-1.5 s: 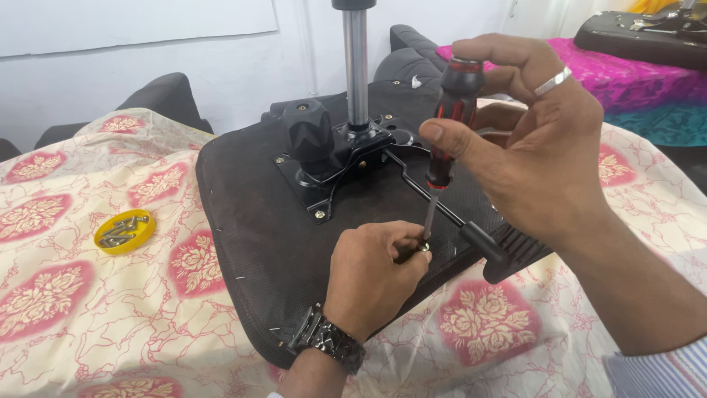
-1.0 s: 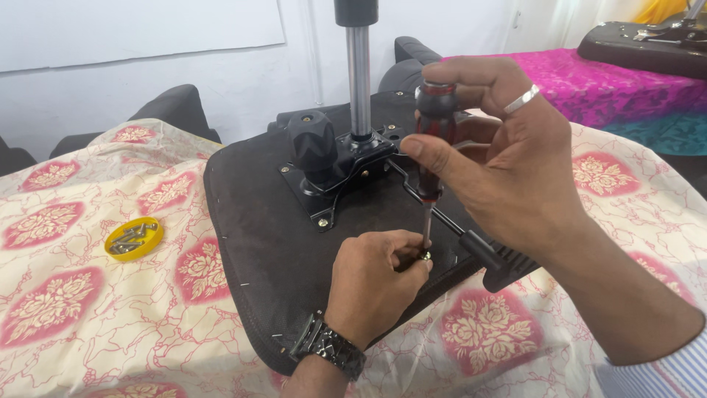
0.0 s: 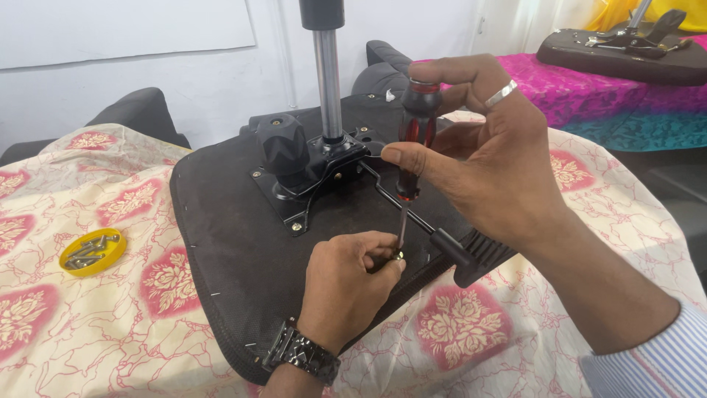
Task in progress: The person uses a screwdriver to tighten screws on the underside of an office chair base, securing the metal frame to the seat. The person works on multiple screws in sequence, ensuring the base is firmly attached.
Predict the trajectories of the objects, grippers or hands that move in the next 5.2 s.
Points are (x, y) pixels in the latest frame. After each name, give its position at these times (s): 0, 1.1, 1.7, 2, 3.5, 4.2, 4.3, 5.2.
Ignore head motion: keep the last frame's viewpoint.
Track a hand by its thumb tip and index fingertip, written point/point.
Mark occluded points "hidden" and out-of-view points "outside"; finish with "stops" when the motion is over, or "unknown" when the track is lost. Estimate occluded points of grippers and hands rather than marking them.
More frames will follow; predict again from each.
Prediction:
left hand: (396, 268)/(398, 249) (399, 266)/(381, 211) stops
right hand: (396, 151)/(419, 76) (422, 130)/(436, 83) (395, 148)/(431, 73) (404, 150)/(431, 82) (386, 144)/(421, 85) (391, 149)/(415, 86) (393, 157)/(426, 87) (398, 148)/(420, 83)

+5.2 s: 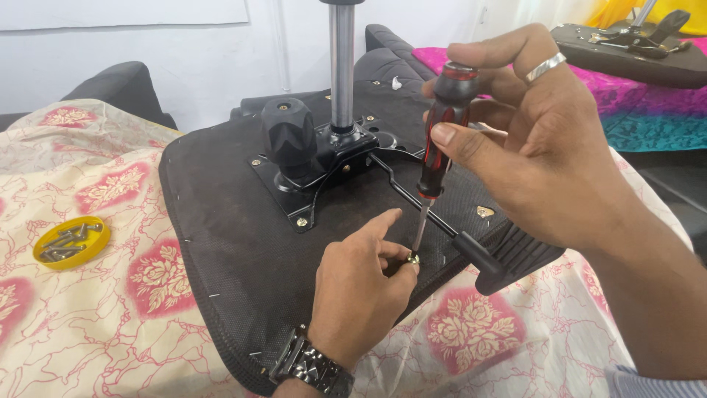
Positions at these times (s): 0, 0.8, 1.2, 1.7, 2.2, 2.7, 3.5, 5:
red and black screwdriver: (435, 161) (439, 163) (446, 161) (449, 166) (453, 162) (457, 165) (457, 167) (445, 166)
right hand: (436, 138)/(468, 61) (438, 140)/(482, 71) (438, 137)/(488, 68) (433, 145)/(492, 72) (448, 135)/(496, 67) (443, 135)/(502, 65) (440, 139)/(495, 64) (427, 130)/(472, 55)

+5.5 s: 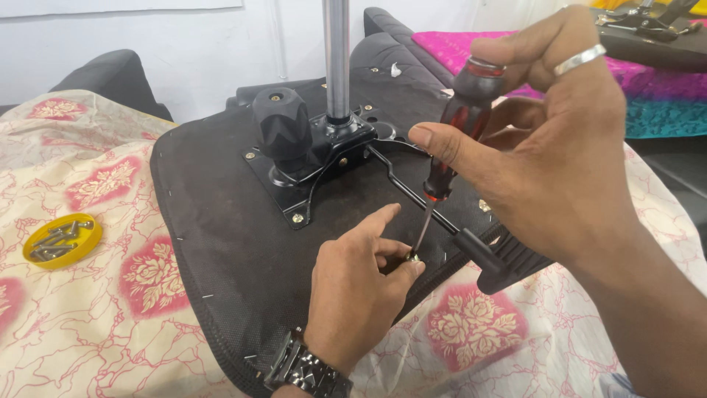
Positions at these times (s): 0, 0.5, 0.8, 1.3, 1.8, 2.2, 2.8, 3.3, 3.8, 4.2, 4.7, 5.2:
red and black screwdriver: (446, 161) (432, 157) (442, 165) (436, 160) (438, 160) (439, 159) (441, 160) (437, 162) (439, 170) (442, 164) (440, 162) (430, 171)
right hand: (430, 134)/(491, 50) (419, 130)/(463, 49) (425, 131)/(475, 54) (434, 131)/(467, 57) (434, 130)/(471, 56) (441, 123)/(482, 63) (436, 132)/(481, 57) (436, 139)/(475, 63) (420, 136)/(473, 66) (431, 134)/(483, 68) (437, 139)/(482, 65) (407, 153)/(452, 75)

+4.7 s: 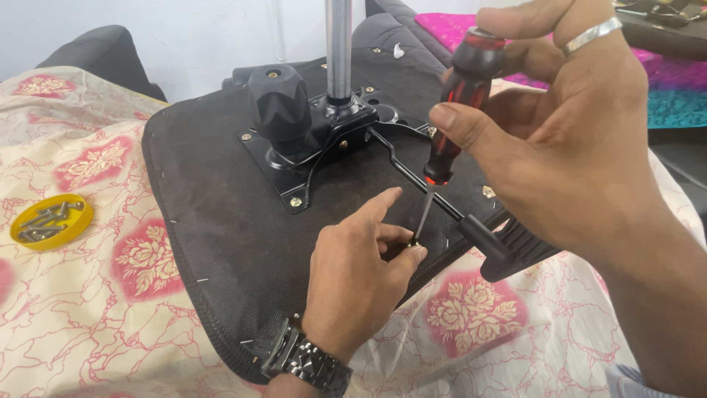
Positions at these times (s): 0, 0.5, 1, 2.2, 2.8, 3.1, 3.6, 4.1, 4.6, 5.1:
red and black screwdriver: (446, 140) (436, 149) (434, 147) (456, 131) (449, 127) (445, 125) (458, 133) (466, 134) (458, 139) (451, 139)
left hand: (419, 251)/(396, 183) (416, 250)/(393, 185) (414, 249)/(391, 185) (429, 240)/(403, 188) (429, 241)/(406, 183) (430, 240)/(404, 182) (427, 245)/(405, 185) (429, 243)/(404, 184) (429, 244)/(406, 182) (424, 245)/(401, 185)
right hand: (444, 115)/(496, 32) (412, 131)/(464, 42) (431, 122)/(475, 38) (440, 104)/(507, 30) (432, 90)/(486, 15) (440, 101)/(481, 13) (448, 106)/(495, 47) (451, 107)/(496, 56) (443, 115)/(478, 54) (446, 110)/(480, 41)

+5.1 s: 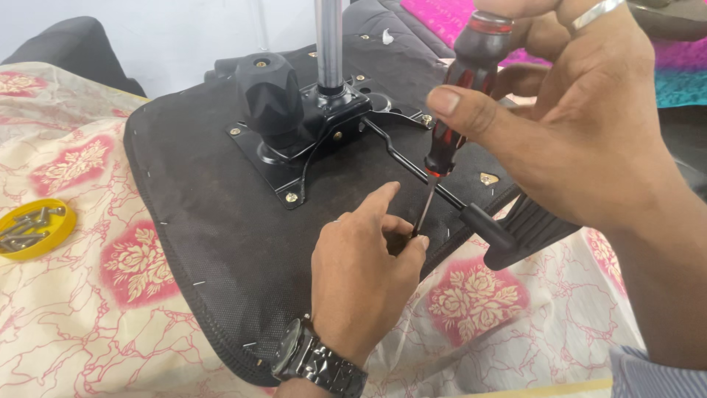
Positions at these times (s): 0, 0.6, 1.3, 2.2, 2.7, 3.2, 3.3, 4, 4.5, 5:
red and black screwdriver: (447, 130) (449, 126) (451, 131) (457, 132) (461, 137) (442, 137) (439, 136) (441, 140) (448, 143) (439, 149)
right hand: (441, 100)/(476, 26) (454, 90)/(488, 24) (437, 93)/(481, 34) (454, 98)/(487, 48) (432, 92)/(492, 33) (421, 100)/(470, 38) (438, 101)/(473, 27) (440, 104)/(485, 27) (422, 106)/(488, 30) (419, 117)/(471, 39)

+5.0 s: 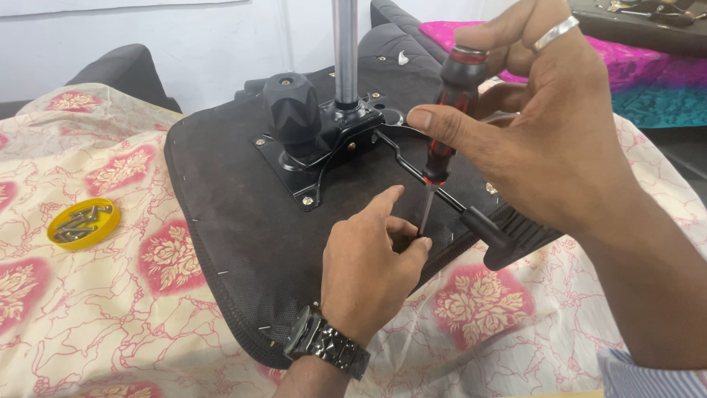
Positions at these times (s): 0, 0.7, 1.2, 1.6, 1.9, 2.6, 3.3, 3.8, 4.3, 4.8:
left hand: (423, 242)/(398, 185) (422, 239)/(404, 183) (415, 243)/(401, 184) (410, 240)/(397, 186) (414, 241)/(398, 184) (413, 242)/(403, 184) (408, 242)/(397, 187) (407, 243)/(396, 188) (407, 241)/(397, 185) (401, 239)/(393, 184)
right hand: (423, 117)/(470, 45) (439, 111)/(482, 61) (426, 111)/(479, 52) (422, 112)/(464, 53) (419, 111)/(461, 51) (448, 123)/(475, 57) (446, 116)/(487, 48) (450, 113)/(486, 60) (455, 107)/(487, 46) (439, 106)/(501, 55)

